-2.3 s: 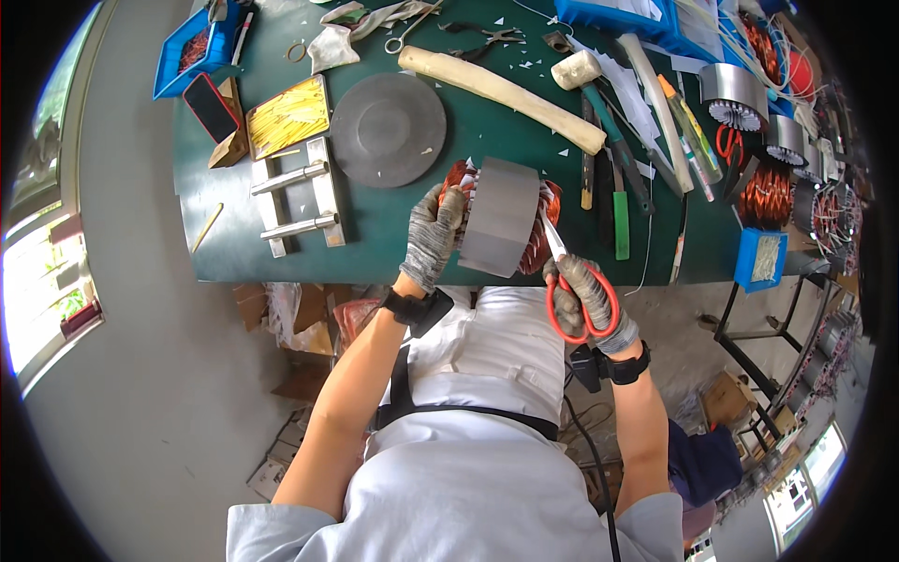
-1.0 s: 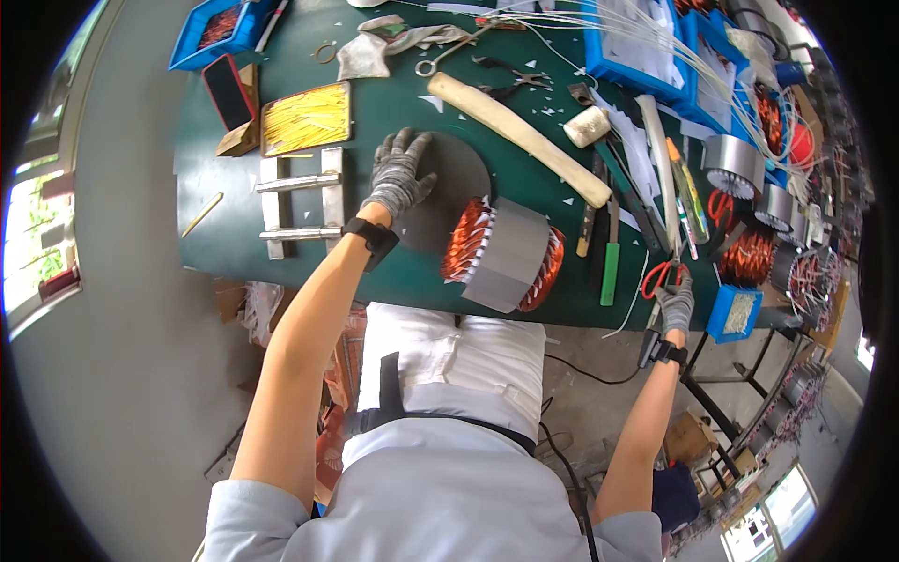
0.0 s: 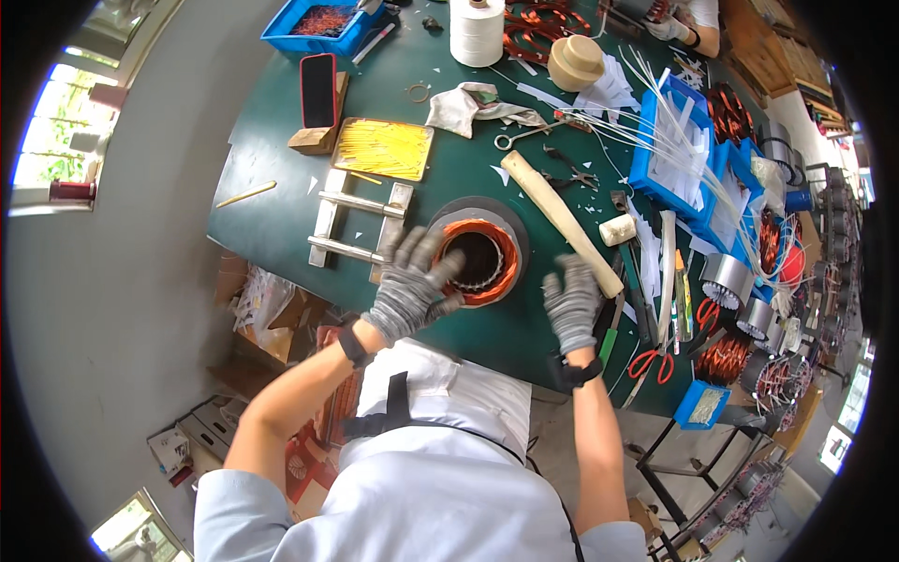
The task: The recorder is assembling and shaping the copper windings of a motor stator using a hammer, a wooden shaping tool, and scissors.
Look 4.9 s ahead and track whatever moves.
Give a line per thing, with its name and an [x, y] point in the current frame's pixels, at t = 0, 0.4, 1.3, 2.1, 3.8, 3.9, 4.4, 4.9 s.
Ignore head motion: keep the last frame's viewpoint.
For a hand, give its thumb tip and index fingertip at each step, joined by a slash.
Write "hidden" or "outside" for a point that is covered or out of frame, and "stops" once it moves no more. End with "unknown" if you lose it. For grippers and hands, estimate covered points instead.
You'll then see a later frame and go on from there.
motor stator with copper windings: [476, 259] [488, 239] [509, 237] [509, 242] [501, 227] [488, 233] [494, 246] [492, 266]
wooden shaping stick: [563, 221] [558, 218] [603, 254] [557, 264] [567, 236] [614, 198] [694, 192] [569, 227]
left hand: [461, 294]/[457, 259] [492, 240]/[473, 211] [530, 285]/[512, 263] [526, 295]/[509, 270] [527, 281]/[514, 258] [507, 282]/[497, 258] [505, 295]/[502, 269] [480, 313]/[489, 291]
right hand: [546, 281]/[556, 259] [575, 273]/[591, 250] [599, 299]/[620, 280] [587, 304]/[608, 290] [583, 301]/[605, 288] [629, 288]/[659, 266] [607, 303]/[629, 288] [561, 291]/[579, 288]

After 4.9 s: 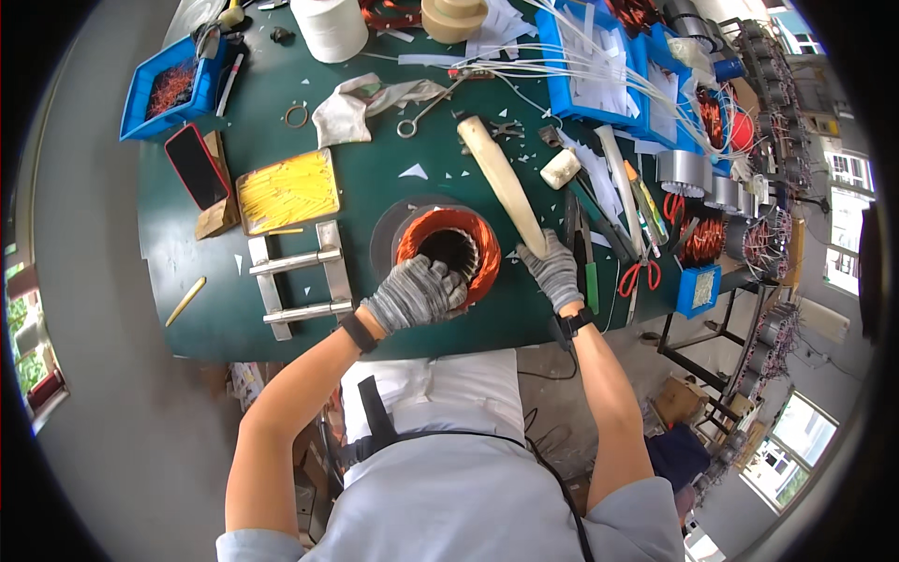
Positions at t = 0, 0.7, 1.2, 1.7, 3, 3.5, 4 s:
white mallet with teal handle: [586, 202] [609, 200] [710, 115] [513, 276] [631, 113] [503, 266] [634, 98]
left hand: [457, 311]/[456, 288] [413, 253]/[420, 241] [431, 257]/[428, 246] [425, 258]/[428, 248] [418, 266]/[418, 256] [415, 255]/[415, 246] [422, 261]/[422, 252]
right hand: [524, 246]/[540, 234] [643, 257]/[631, 241] [669, 246]/[657, 220] [596, 287]/[588, 267] [641, 218]/[624, 208] [587, 297]/[568, 279] [681, 169]/[653, 150]

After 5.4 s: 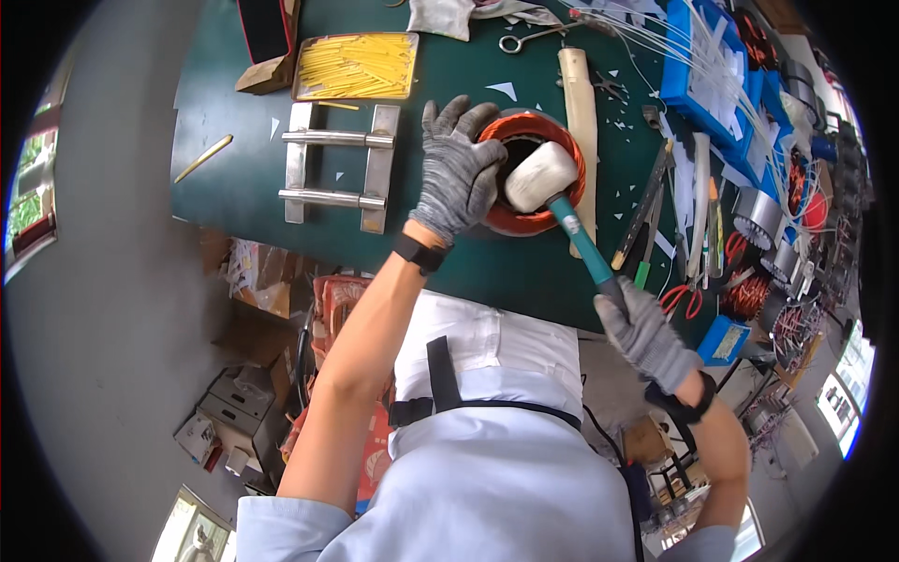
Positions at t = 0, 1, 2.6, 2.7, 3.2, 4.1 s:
motor stator with copper windings: [528, 173] [514, 183] [491, 200] [494, 202] [482, 201] [479, 182]
wooden shaping stick: [582, 148] [582, 148] [582, 148] [579, 139] [565, 204] [566, 190]
white mallet with teal handle: [573, 228] [663, 113] [672, 168] stops
left hand: [491, 164]/[499, 155] [489, 177]/[498, 163] [454, 145]/[470, 137] [457, 142]/[473, 135] [450, 159]/[459, 136] [451, 171]/[462, 121]
right hand: [677, 269]/[669, 257] [710, 247]/[714, 202] [582, 172]/[617, 150] [565, 162]/[597, 145] [570, 249]/[576, 233] [578, 239]/[585, 223]

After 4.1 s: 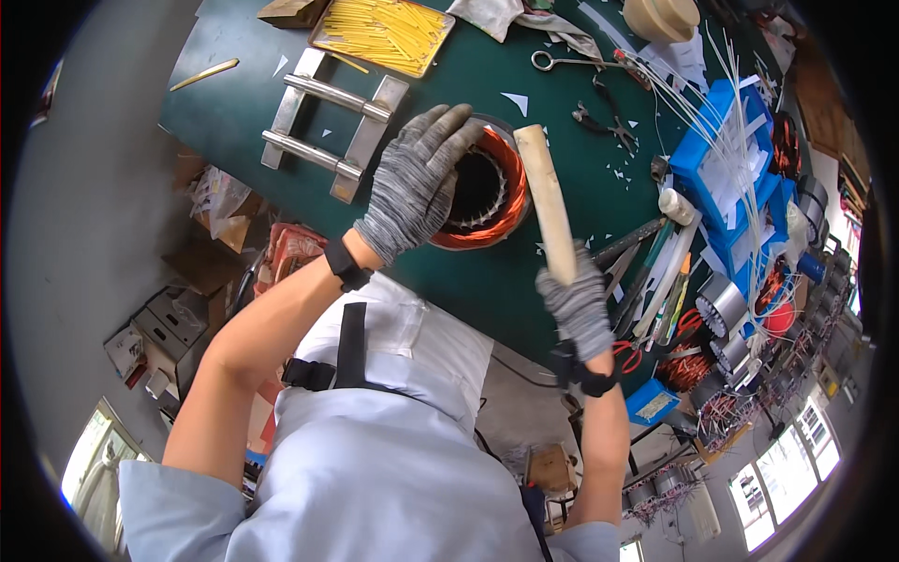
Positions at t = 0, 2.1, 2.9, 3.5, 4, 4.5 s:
wooden shaping stick: [552, 225] [553, 234] [576, 221] stops
white mallet with teal handle: [660, 242] [660, 242] [669, 239] [595, 183] [593, 162] [574, 163]
left hand: [449, 169]/[480, 125] [474, 79]/[491, 41] [414, 106]/[436, 103] [405, 145]/[393, 108] [342, 143]/[331, 111] [441, 170]/[477, 132]
right hand: [546, 274]/[558, 260] [530, 264]/[552, 249] [658, 241]/[679, 228] [578, 195]/[585, 155] [589, 159]/[588, 125] [566, 169]/[570, 141]

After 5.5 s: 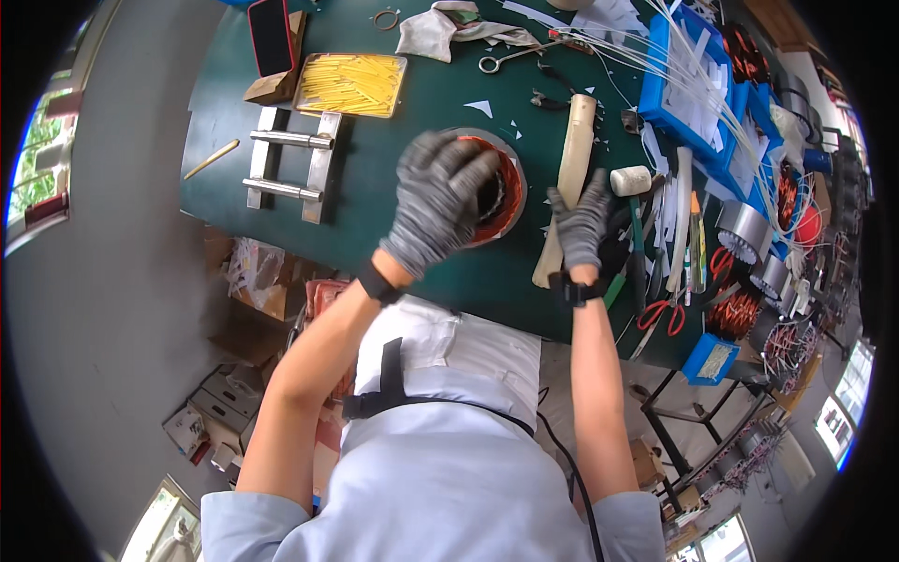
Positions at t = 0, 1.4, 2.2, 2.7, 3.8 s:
motor stator with copper windings: [473, 188] [468, 190] [421, 201] [405, 210] [408, 217]
wooden shaping stick: [569, 190] [572, 170] [588, 174] stops
left hand: [465, 187]/[484, 153] [322, 205]/[304, 176] [391, 139]/[414, 137] [380, 140]/[402, 146] [391, 144]/[408, 152]
right hand: [568, 191]/[609, 172] [567, 185]/[589, 172] [630, 208]/[634, 202] [761, 217]/[762, 213] [744, 160]/[748, 155]

